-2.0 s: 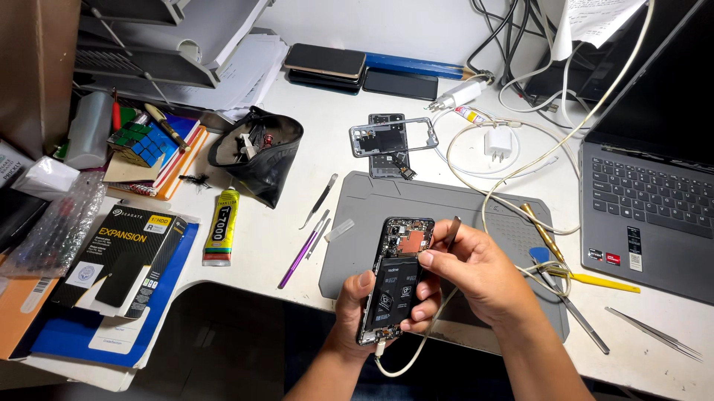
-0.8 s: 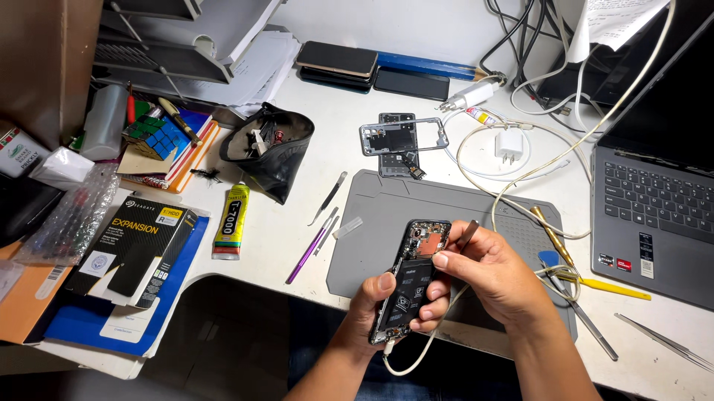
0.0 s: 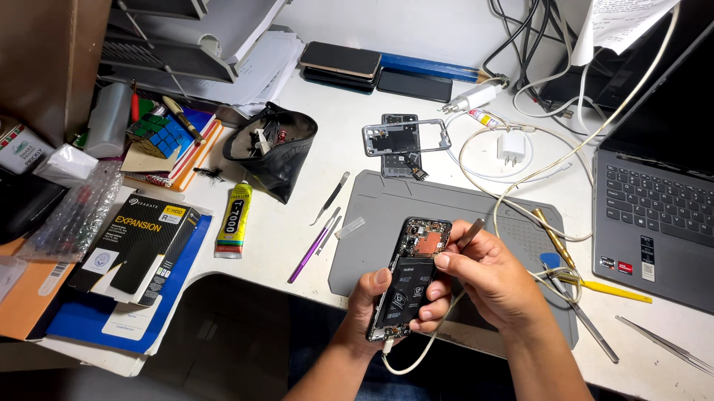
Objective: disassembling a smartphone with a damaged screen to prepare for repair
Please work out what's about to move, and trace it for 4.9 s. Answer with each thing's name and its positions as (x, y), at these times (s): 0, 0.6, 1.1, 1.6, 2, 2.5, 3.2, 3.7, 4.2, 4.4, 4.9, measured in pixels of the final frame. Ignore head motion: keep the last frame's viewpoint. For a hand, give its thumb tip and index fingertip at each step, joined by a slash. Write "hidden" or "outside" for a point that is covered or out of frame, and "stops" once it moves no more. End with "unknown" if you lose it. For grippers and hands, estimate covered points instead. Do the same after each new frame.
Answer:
opened black smartphone: (408, 280) (407, 275) (406, 275) (406, 275) (403, 270) (412, 255) (422, 251) (407, 246) (445, 264) (442, 261) (438, 261)
wide metal tweezers: (470, 235) (468, 241) (460, 250) (457, 251) (487, 250) (458, 361) (463, 360) (455, 332) (553, 311) (565, 298) (563, 302)
left hand: (389, 273)/(442, 266) (384, 267)/(446, 263) (384, 265)/(441, 250) (383, 264)/(441, 254) (381, 260)/(445, 248) (420, 253)/(407, 230) (459, 255)/(426, 249) (441, 247)/(410, 245) (464, 275)/(441, 239) (449, 264)/(440, 233) (449, 271)/(441, 230)
right hand: (437, 258)/(440, 253) (454, 242)/(437, 252) (441, 244)/(438, 248) (438, 244)/(441, 250) (471, 240)/(457, 226) (440, 338)/(440, 327) (452, 328)/(447, 329) (442, 334)/(451, 310) (563, 314)/(539, 298) (584, 306)/(558, 295) (587, 301)/(557, 291)

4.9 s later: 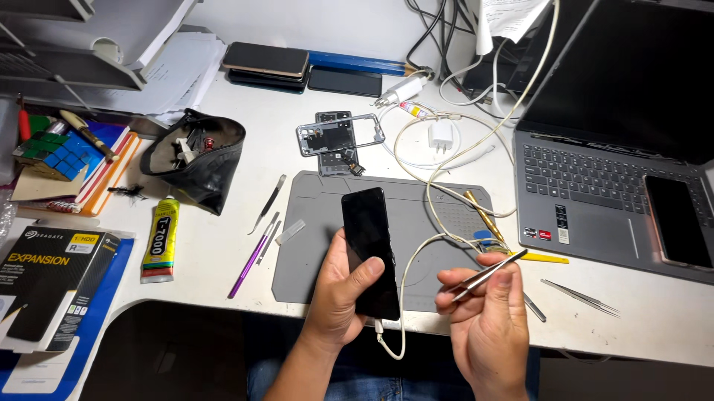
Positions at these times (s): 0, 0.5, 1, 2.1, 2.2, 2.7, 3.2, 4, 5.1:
wide metal tweezers: (488, 274) (475, 261) (441, 236) (440, 242) stops
left hand: (380, 260)/(373, 221) (395, 273)/(373, 227) (391, 276)/(371, 236) (393, 277)/(370, 237) (393, 277)/(370, 236) (393, 277)/(370, 237) stops
right hand: (506, 270)/(482, 265) (448, 270)/(454, 253) (416, 245)/(428, 232) (409, 247)/(424, 239) stops

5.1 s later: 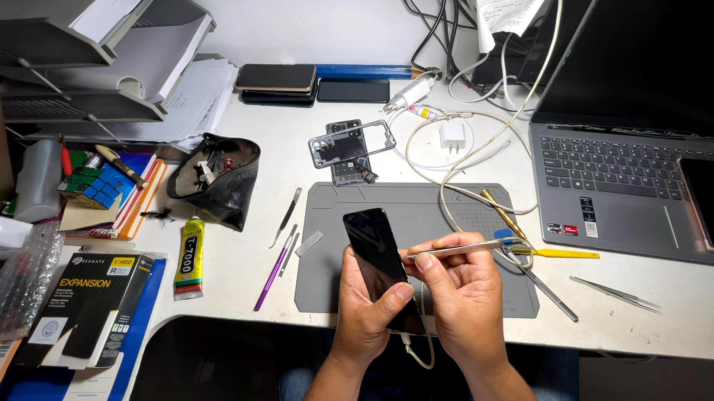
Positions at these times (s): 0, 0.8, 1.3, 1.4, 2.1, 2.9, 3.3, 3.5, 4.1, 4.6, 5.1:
long cream charging cable: (442, 192) (441, 192) (441, 193) (441, 193) (439, 194) (430, 198) (416, 202) stops

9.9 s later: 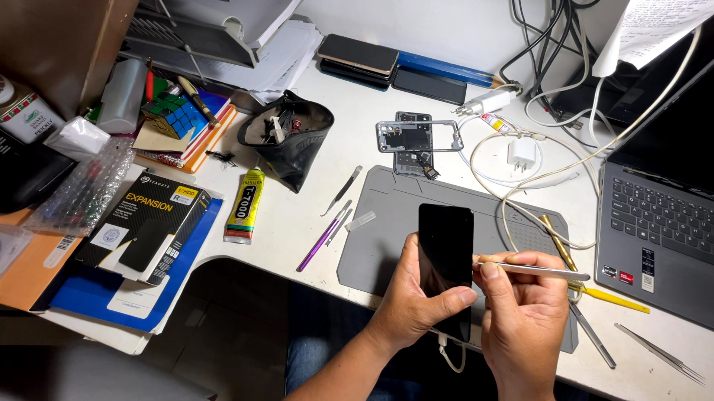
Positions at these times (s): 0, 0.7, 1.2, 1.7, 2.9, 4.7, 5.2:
opened black smartphone: (446, 271) (445, 270) (443, 269) (433, 261) (425, 262) (422, 257) (429, 256)
wide metal tweezers: (535, 271) (533, 270) (532, 268) (522, 252) (552, 262) (470, 188) (470, 188)
long cream charging cable: (503, 208) (505, 208) (507, 208) (513, 209) (524, 214) (515, 209) (512, 210)
left hand: (472, 292)/(449, 250) (471, 292)/(448, 251) (469, 289)/(450, 250) (450, 275)/(442, 242) (408, 244)/(447, 224) (389, 235)/(445, 221) (397, 237)/(450, 226)
right hand: (491, 267)/(519, 261) (489, 266)/(516, 261) (494, 266)/(516, 258) (488, 266)/(489, 255) (543, 285)/(539, 277) unknown

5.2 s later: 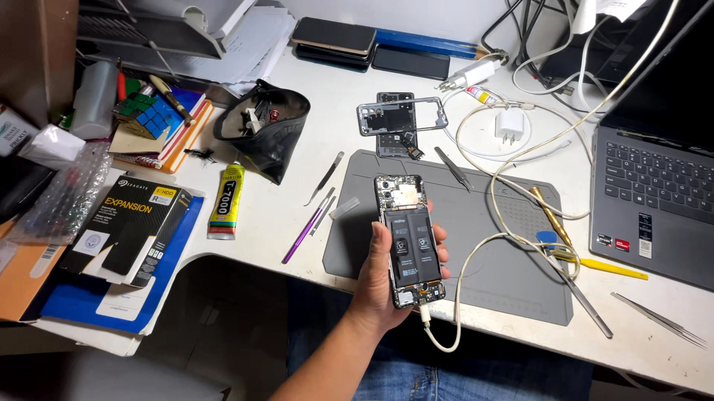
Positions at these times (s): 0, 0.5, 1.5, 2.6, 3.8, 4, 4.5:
long cream charging cable: (492, 186) (495, 182) (502, 177) (509, 179) (508, 177) stops
flat metal pry tool: (585, 303) (585, 303) (594, 283) (601, 267) (597, 255) (574, 211) (560, 204)
yellow-handled tool: (609, 268) (609, 268) (609, 268) (610, 258) (586, 237) (566, 216) (549, 198)
left hand: (373, 224)/(431, 208) (376, 214)/(436, 210) stops

